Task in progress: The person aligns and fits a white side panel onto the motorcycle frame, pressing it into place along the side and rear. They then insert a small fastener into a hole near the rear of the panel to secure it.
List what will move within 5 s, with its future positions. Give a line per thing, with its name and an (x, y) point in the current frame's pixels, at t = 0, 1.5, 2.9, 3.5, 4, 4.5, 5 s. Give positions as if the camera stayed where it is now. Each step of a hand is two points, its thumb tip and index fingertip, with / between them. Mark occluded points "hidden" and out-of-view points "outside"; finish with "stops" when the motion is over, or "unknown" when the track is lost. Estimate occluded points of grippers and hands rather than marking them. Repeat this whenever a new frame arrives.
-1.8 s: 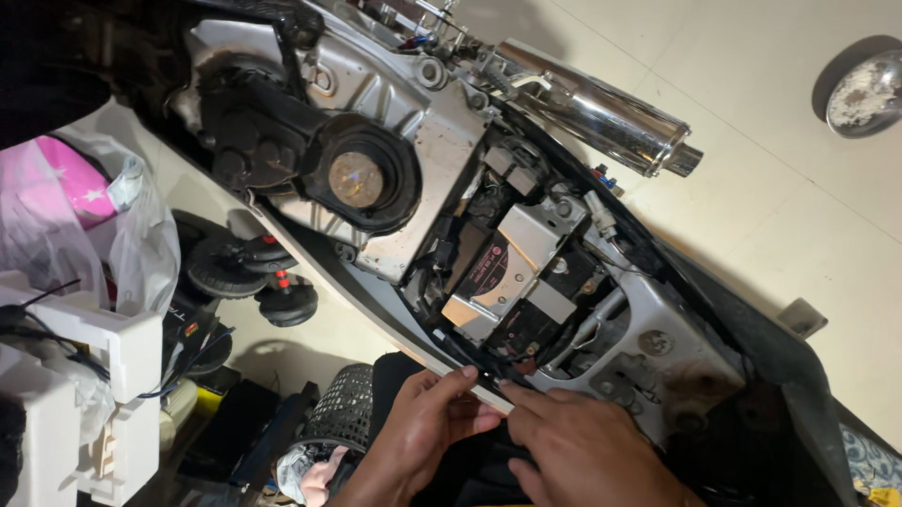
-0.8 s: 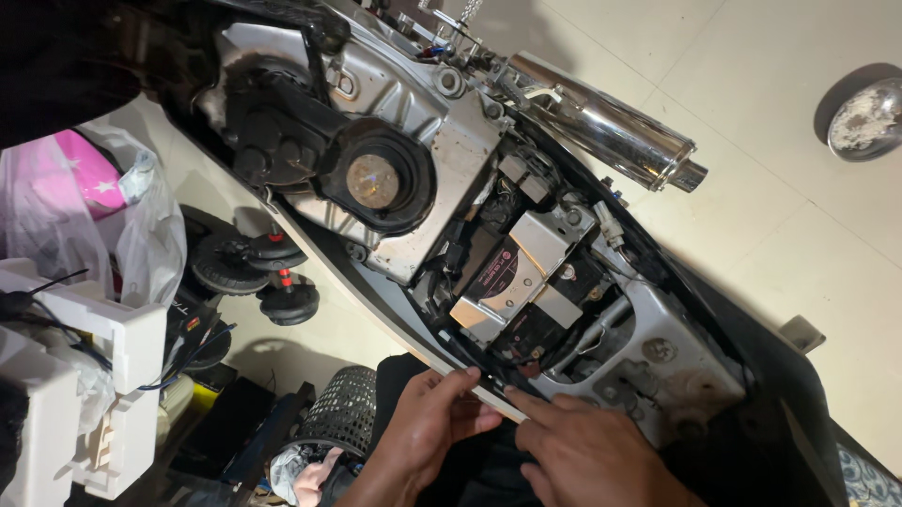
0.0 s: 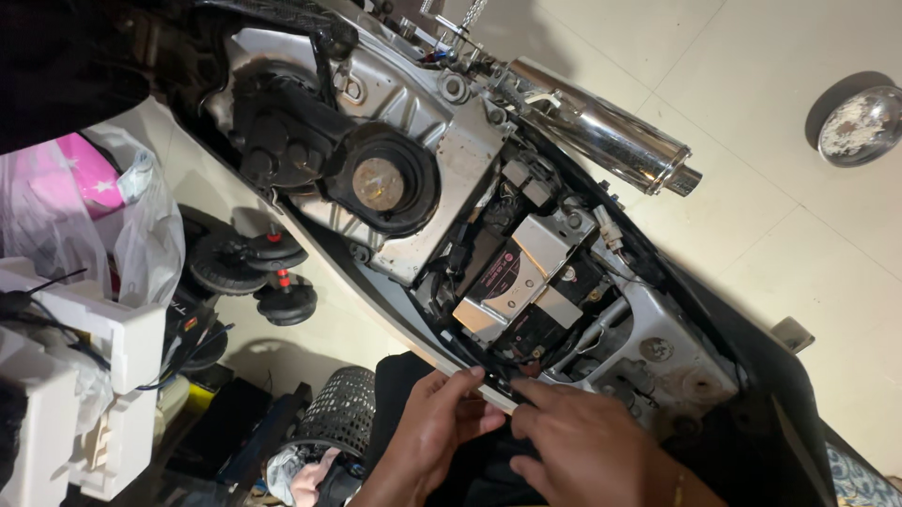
left hand: (476, 371)/(484, 385) (465, 364)/(478, 385) (464, 366)/(477, 384) (482, 385)/(503, 395) stops
right hand: (523, 472)/(528, 440) (522, 442)/(509, 425) (536, 441)/(538, 424) (535, 433)/(533, 412) (526, 435)/(508, 403) (532, 432)/(511, 399) (526, 433)/(510, 390)

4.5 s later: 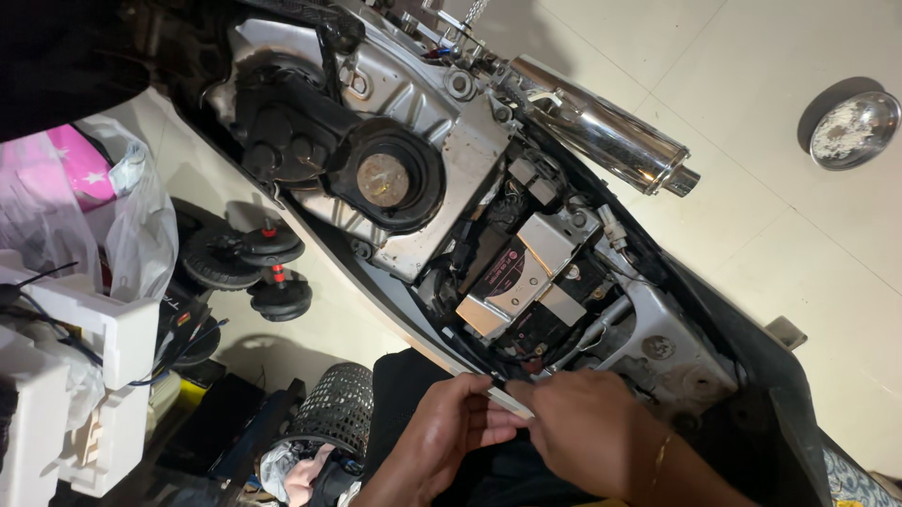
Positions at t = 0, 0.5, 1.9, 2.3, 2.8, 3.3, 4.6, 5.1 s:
white motorcycle side panel: (423, 346) (422, 351) (442, 375) (467, 383) (479, 385) (456, 375) (379, 310) (373, 313)
left hand: (483, 377)/(511, 395) (483, 379)/(505, 394) (506, 383)/(507, 383) (537, 398)/(546, 419) (543, 409)/(554, 422) (527, 399)/(542, 386) (367, 273)/(338, 262) (357, 287)/(341, 275)
right hand: (536, 426)/(514, 393) (531, 428)/(514, 384) (578, 497)/(545, 451) (630, 494)/(614, 458) (633, 484)/(618, 447) (574, 495)/(566, 447) (730, 502)/(763, 479) (663, 471)/(672, 417)

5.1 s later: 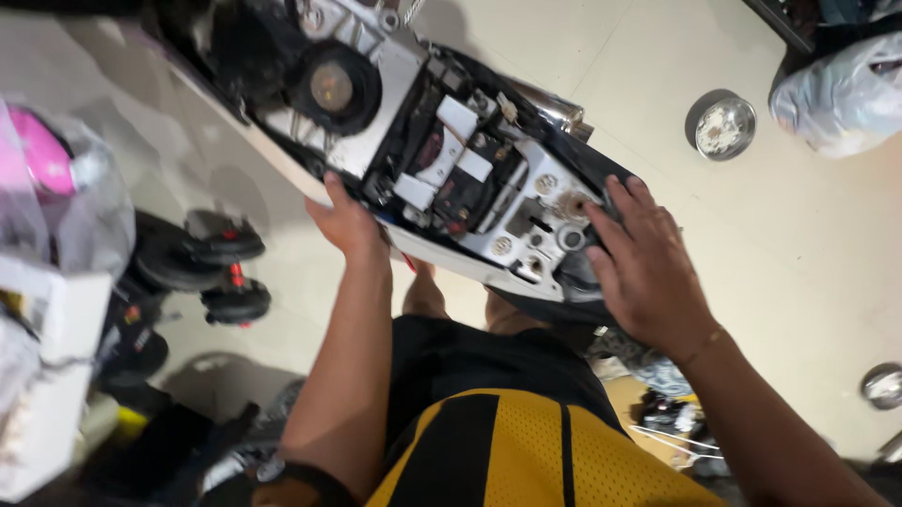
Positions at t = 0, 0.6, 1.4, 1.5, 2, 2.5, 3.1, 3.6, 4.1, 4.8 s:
white motorcycle side panel: (345, 214) (394, 211) (387, 212) (385, 208) (381, 198) (390, 195) (379, 186) (368, 196) (380, 209) (412, 208)
left hand: (332, 176)/(316, 184) (405, 191)/(379, 187) (388, 191)/(384, 203) (369, 192)/(372, 190) (380, 171)/(362, 169) (313, 133)/(306, 144) (317, 117)/(299, 109) (305, 129)/(321, 121) (310, 140)/(326, 133) (429, 191)/(432, 187)
right hand: (591, 254)/(590, 207) (624, 302)/(612, 201) (645, 306)/(666, 180) (647, 299)/(680, 178) (639, 291)/(670, 176) (515, 222)/(534, 95) (407, 140)/(407, 44) (503, 112)/(498, 26) (525, 103)/(531, 26) (622, 282)/(607, 248)

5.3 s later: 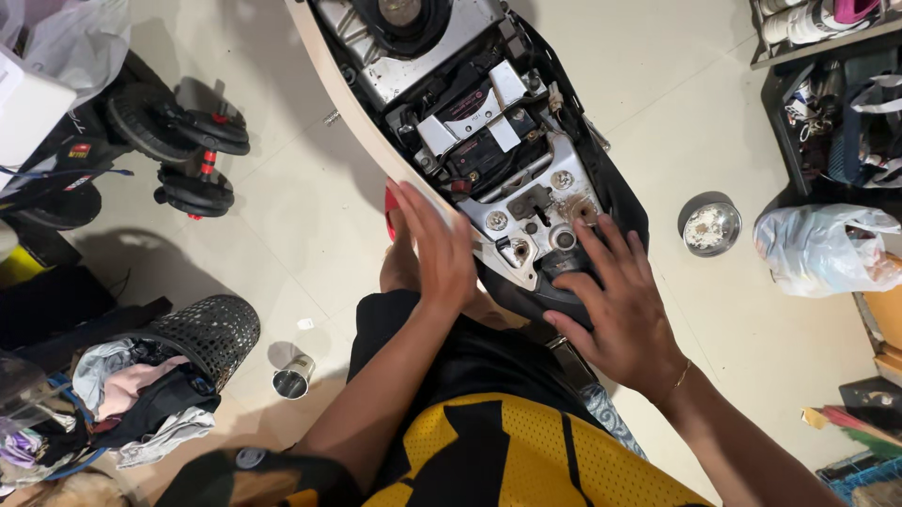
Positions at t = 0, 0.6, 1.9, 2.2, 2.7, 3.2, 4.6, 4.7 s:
white motorcycle side panel: (383, 152) (385, 153) (315, 96) (311, 90) (312, 79) (314, 88) stops
left hand: (463, 213)/(403, 180) (507, 261)/(430, 195) (435, 243)/(444, 176) (435, 263)/(441, 169) (446, 268)/(450, 162) (457, 243)/(492, 214) (462, 247)/(495, 224) (465, 243)/(495, 219)
right hand: (548, 315)/(561, 286) (548, 313)/(553, 280) (480, 289)/(588, 250) (485, 287)/(592, 244) (479, 272)/(587, 244) (481, 264)/(566, 229) (562, 242)/(599, 227) (562, 244)/(600, 231)

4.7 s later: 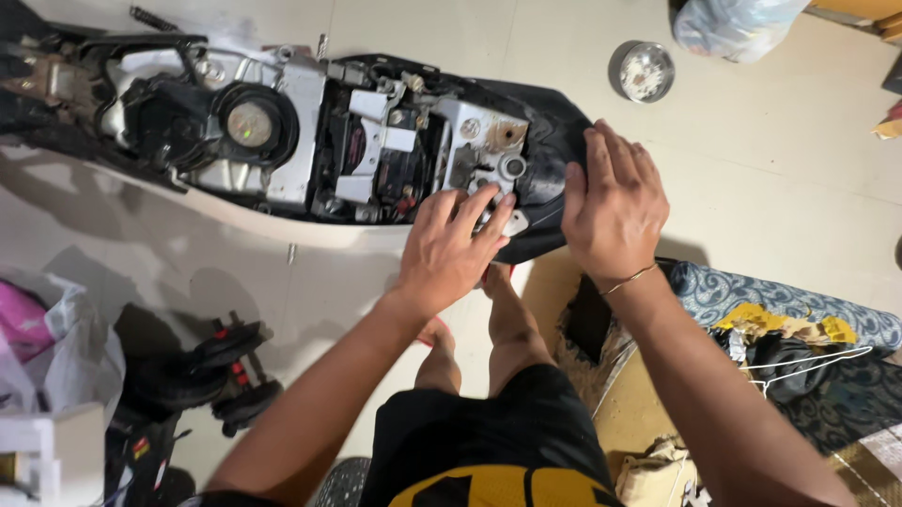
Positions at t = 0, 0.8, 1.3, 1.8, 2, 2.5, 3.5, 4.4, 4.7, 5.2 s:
white motorcycle side panel: (303, 234) (338, 251) (340, 235) (338, 227) (335, 234) (333, 223) (309, 225) (305, 215) (304, 221) (289, 223)
left hand: (505, 240)/(511, 200) (404, 262)/(378, 276) (312, 199)/(298, 226) (271, 190)/(287, 212) (235, 195)/(244, 204) (243, 184)/(248, 191) (304, 200)/(289, 210) (308, 193)/(302, 209) (347, 197)/(313, 237) (405, 196)/(347, 215)
right hand: (576, 168)/(593, 133) (624, 242)/(564, 114) (626, 225)/(590, 104) (628, 232)/(590, 106) (626, 229)/(581, 103) (619, 223)/(570, 97) (581, 235)/(550, 107) (578, 234)/(549, 109) (575, 234)/(545, 113) (571, 242)/(553, 105)

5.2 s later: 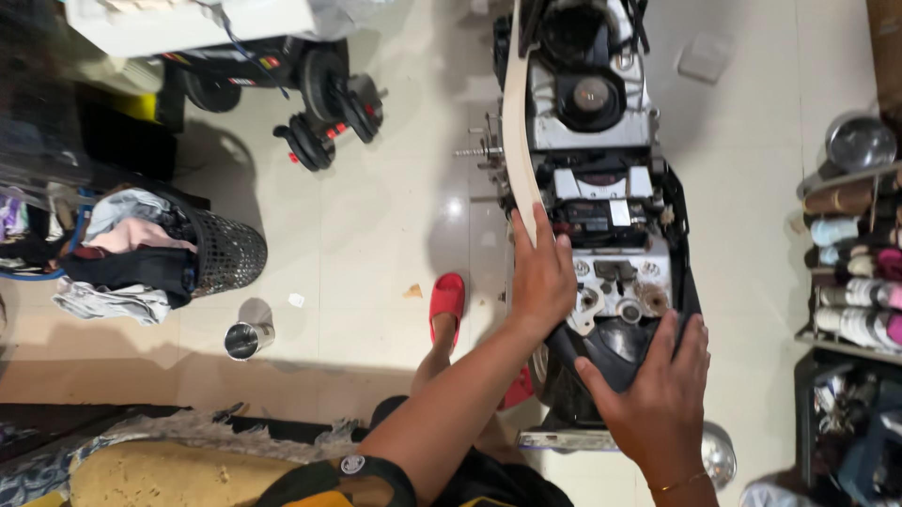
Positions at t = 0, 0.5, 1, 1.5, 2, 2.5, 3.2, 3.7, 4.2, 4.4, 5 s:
white motorcycle side panel: (519, 166) (513, 174) (512, 158) (508, 164) (509, 170) (487, 164) (489, 163) (484, 164) (483, 160) (484, 162) (475, 151)
left hand: (563, 237)/(533, 202) (576, 306)/(531, 249) (623, 358)/(512, 279) (595, 338)/(511, 272) (594, 369)/(531, 297) (589, 378)/(536, 304) (596, 382)/(525, 293) (590, 379)/(506, 279) (589, 375)/(500, 274) (588, 375)/(502, 275) (587, 364)/(499, 270)
right hand: (580, 361)/(672, 313) (574, 236)/(600, 211) (520, 159)/(538, 174) (519, 159)/(531, 175) (512, 170)/(528, 160) (572, 318)/(544, 298) (559, 318)/(552, 304) (558, 320)/(542, 299) (552, 317)/(544, 308) (554, 319)/(544, 309) (553, 311)/(544, 302)

